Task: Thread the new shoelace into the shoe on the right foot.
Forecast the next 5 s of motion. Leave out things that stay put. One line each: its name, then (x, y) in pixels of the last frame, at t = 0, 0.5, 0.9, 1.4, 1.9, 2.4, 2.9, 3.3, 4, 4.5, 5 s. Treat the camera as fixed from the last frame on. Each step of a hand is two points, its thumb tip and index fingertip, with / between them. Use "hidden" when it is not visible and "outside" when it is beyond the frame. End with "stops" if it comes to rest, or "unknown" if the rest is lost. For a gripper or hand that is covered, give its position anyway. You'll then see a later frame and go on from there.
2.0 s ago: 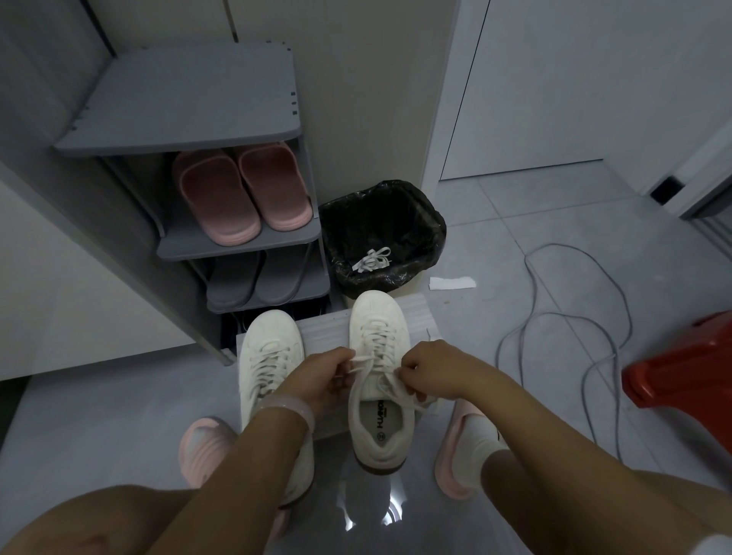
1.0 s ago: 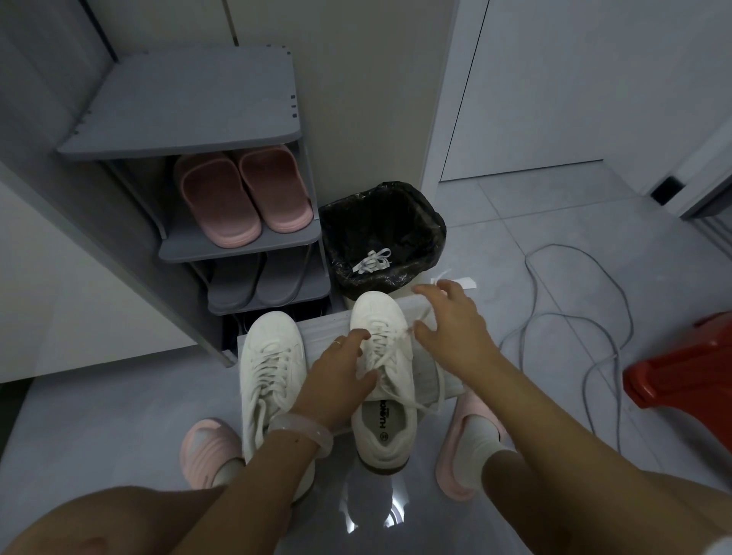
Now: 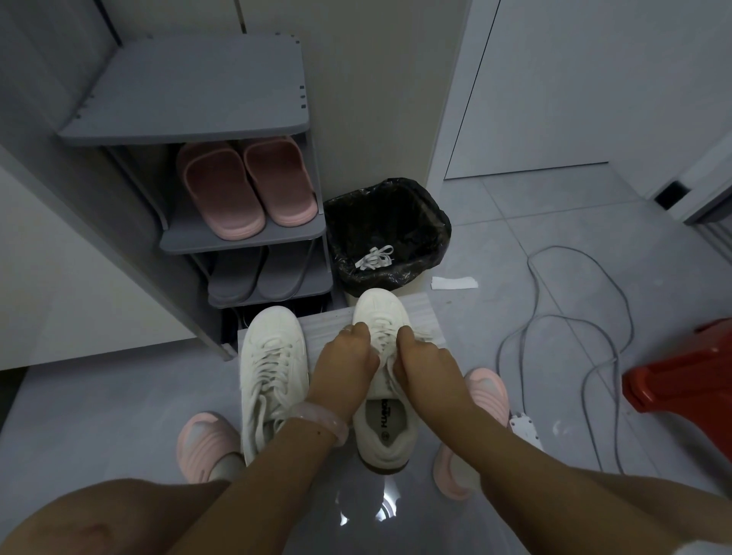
left hand: (365, 337)/(362, 338) (370, 344)/(368, 351) (360, 330)/(358, 331) (368, 339)/(370, 343) (364, 329)/(366, 332) (365, 332)/(368, 336) (366, 325)/(363, 323) (359, 329)/(365, 331) (363, 322)/(361, 323) (376, 316)/(380, 308) (382, 314)/(379, 309)
right hand: (401, 343)/(398, 338) (402, 347)/(399, 351) (405, 343)/(404, 344) (401, 344)/(397, 342) (399, 337)/(397, 339) (404, 337)/(398, 335) (402, 332)/(400, 331) (405, 331)/(400, 325) (400, 326)/(397, 324) (400, 325)/(400, 324) (401, 331)/(398, 326)

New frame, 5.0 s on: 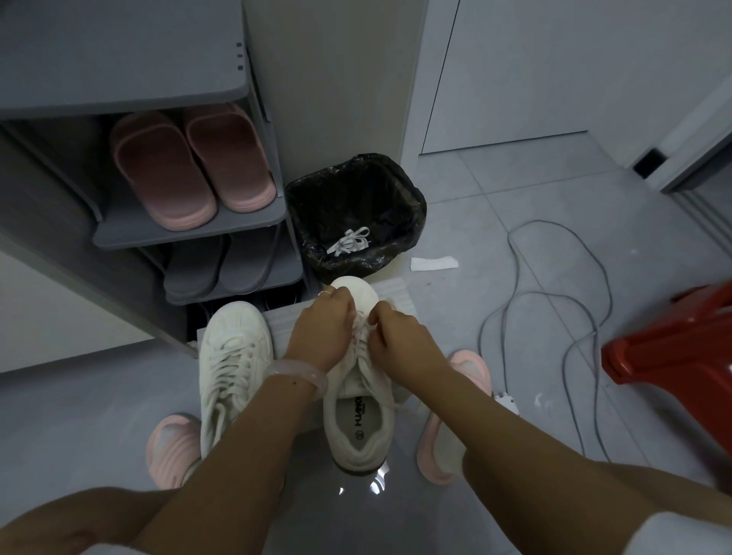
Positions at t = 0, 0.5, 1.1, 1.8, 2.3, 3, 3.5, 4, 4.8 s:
white sneaker: (233, 387) (233, 387) (233, 387) (233, 387) (233, 387) (233, 387) (233, 387) (233, 387) (245, 402)
white shoelace: (361, 334) (358, 340) (358, 340) (376, 369) (346, 338) (354, 364) (356, 358) (354, 355) (352, 363)
left hand: (352, 305)/(349, 299) (345, 376)/(338, 342) (340, 354)/(349, 311) (380, 388)/(384, 385) (311, 348)/(345, 338) (358, 399)/(357, 401) (342, 433)/(344, 420) (349, 376)/(355, 374) (208, 405)/(199, 366)
right hand: (372, 323)/(370, 317) (356, 381)/(369, 344) (366, 398)/(388, 365) (347, 318)/(355, 350) (344, 275)/(351, 316) (367, 394)/(364, 380) (392, 393)/(383, 397) (377, 386)/(371, 387) (371, 374)/(387, 353)

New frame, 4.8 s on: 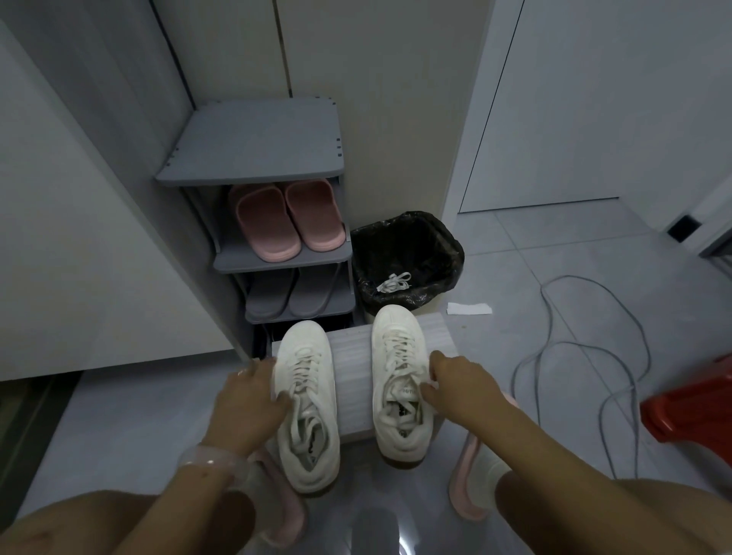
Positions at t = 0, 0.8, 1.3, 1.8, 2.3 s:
white sneaker: (400, 386) (383, 384) (370, 298) (351, 195) (296, 81)
white sneaker: (305, 406) (328, 399) (303, 314) (257, 226) (227, 94)
white shoelace: (400, 373) (386, 372) (375, 284) (356, 153) (300, 59)
left hand: (288, 394)/(280, 365) (325, 408)/(309, 361) (293, 336)/(279, 274) (228, 194)/(247, 159) (205, 82)/(224, 67)
right hand: (417, 382)/(430, 368) (395, 407)/(400, 354) (395, 325)/(386, 268) (365, 186)/(354, 150) (309, 85)/(316, 54)

